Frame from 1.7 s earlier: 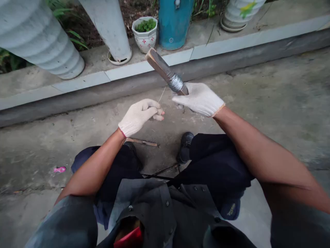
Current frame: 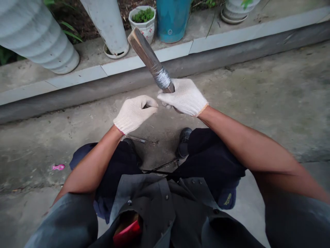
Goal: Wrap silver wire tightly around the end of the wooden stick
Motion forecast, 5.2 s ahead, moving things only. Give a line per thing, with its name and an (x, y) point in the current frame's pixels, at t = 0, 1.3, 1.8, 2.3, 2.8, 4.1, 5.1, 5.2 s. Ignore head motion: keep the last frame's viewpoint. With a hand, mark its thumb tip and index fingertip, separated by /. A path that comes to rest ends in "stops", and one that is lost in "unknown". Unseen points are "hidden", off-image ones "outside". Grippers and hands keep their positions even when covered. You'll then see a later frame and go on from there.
wooden stick with thick silver wire coil: (156, 68) (165, 72) (167, 79) (164, 77) (161, 83) (154, 97) (158, 120) (156, 113)
silver wire strand: (159, 103) (159, 102) (158, 102) (159, 100) (160, 101) (155, 104) (154, 114) (155, 110)
thin wooden stick with a little wire: (141, 141) (141, 141) (138, 142) (139, 142) (139, 142) (144, 148) (147, 142) (148, 143)
left hand: (153, 110)/(154, 110) (149, 107)/(154, 106) (152, 111)/(153, 110) (153, 114)/(153, 110) (155, 110)/(152, 114) (162, 103)/(155, 110) (156, 109)/(146, 115) (157, 107)/(148, 114)
right hand: (160, 96)/(164, 99) (161, 98)/(168, 98) (159, 99)/(170, 97) (166, 98)/(169, 99) (169, 94)/(174, 95) (165, 108)/(169, 105) (171, 120)/(170, 117) (169, 117)/(171, 113)

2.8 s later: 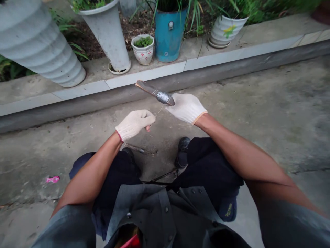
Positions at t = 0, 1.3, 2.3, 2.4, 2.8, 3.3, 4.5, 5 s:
wooden stick with thick silver wire coil: (160, 96) (154, 108) (157, 129) (156, 123) (158, 89) (157, 125) hidden (164, 105)
silver wire strand: (159, 112) (155, 115) (154, 123) (154, 120) (157, 103) (153, 123) hidden (163, 116)
thin wooden stick with a little wire: (140, 150) (144, 156) (147, 150) (148, 151) (151, 150) (149, 150) (141, 155) (141, 153)
left hand: (155, 120)/(152, 124) (161, 114)/(155, 120) (156, 119)/(147, 124) (157, 117)/(148, 123) (162, 118)/(157, 123) (153, 120)/(143, 126) (158, 119)/(153, 126) (159, 124)/(160, 127)
right hand: (167, 105)/(172, 106) (164, 118)/(168, 115) (170, 129)/(169, 126) (168, 127)/(170, 123) (165, 101)/(169, 101) (166, 125)/(165, 124) unknown

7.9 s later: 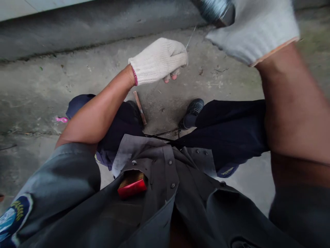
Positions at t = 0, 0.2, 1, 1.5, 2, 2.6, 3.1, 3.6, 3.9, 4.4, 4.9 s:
wooden stick with thick silver wire coil: (212, 8) (193, 51) (196, 41) (197, 34) (198, 22) (199, 5) (197, 10) (196, 16) (201, 10) (191, 43) (183, 55)
silver wire strand: (191, 38) hidden hidden hidden hidden (186, 34) (183, 36) (181, 37) (185, 37) hidden hidden
thin wooden stick with a little wire: (140, 108) (139, 108) (133, 109) (141, 105) (139, 106) (136, 107) (133, 114) (140, 108) (143, 106) (148, 100) (151, 100)
left hand: (185, 61)/(184, 72) (180, 69)/(176, 79) (184, 46)/(186, 57) (182, 67)/(175, 76) unknown
right hand: (212, 36)/(222, 36) (214, 58)/(215, 53) unknown

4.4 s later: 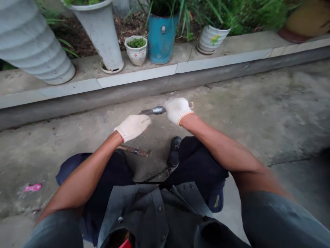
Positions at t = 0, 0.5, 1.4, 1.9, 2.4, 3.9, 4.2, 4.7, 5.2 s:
wooden stick with thick silver wire coil: (157, 110) (154, 116) (148, 127) (144, 92) (150, 124) (152, 122) (152, 100) (156, 129) (155, 99)
silver wire strand: hidden hidden (146, 123) (144, 103) hidden hidden (147, 109) (149, 111) (151, 112)
thin wooden stick with a little wire: (134, 150) (137, 150) (141, 150) (143, 148) (138, 151) (134, 154) stops

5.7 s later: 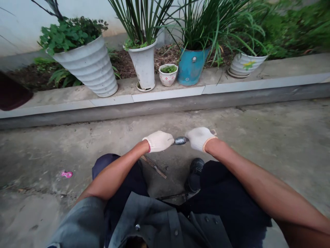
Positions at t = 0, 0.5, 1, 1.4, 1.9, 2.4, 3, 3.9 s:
wooden stick with thick silver wire coil: (180, 141) (184, 126) (181, 131) (182, 146) (178, 127) (176, 124) (174, 120) (168, 128)
silver wire strand: hidden hidden hidden hidden hidden (172, 150) (170, 144) (167, 134)
thin wooden stick with a little wire: (154, 167) (153, 169) (154, 169) (152, 170) (154, 176) (151, 183) (152, 179) (155, 176)
left hand: (173, 141)/(168, 146) (175, 130)/(177, 136) (177, 142)/(177, 147) (173, 141)/(173, 146) (171, 143)/(173, 147) (170, 148)/(170, 152) (166, 138)/(170, 139) (169, 138)/(169, 144)
right hand: (192, 143)/(189, 143) (187, 138)/(190, 136) (194, 134)/(192, 134) (193, 149)/(192, 149) (185, 134)/(188, 133) unknown

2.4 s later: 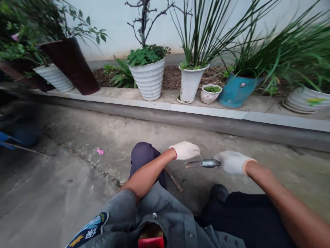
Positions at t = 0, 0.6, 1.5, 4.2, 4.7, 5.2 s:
wooden stick with thick silver wire coil: (211, 136) (210, 132) (203, 137) (206, 131) (207, 129) (205, 140)
silver wire strand: (201, 158) (201, 151) (200, 141) hidden hidden hidden
thin wooden stick with a little wire: (174, 179) (176, 176) (181, 173) (204, 166) (196, 162) (200, 165)
left hand: (200, 155)/(199, 159) (198, 145)/(201, 147) (202, 145)/(199, 151) (217, 138)/(204, 142) (216, 145)/(205, 147) (210, 147)/(199, 148)

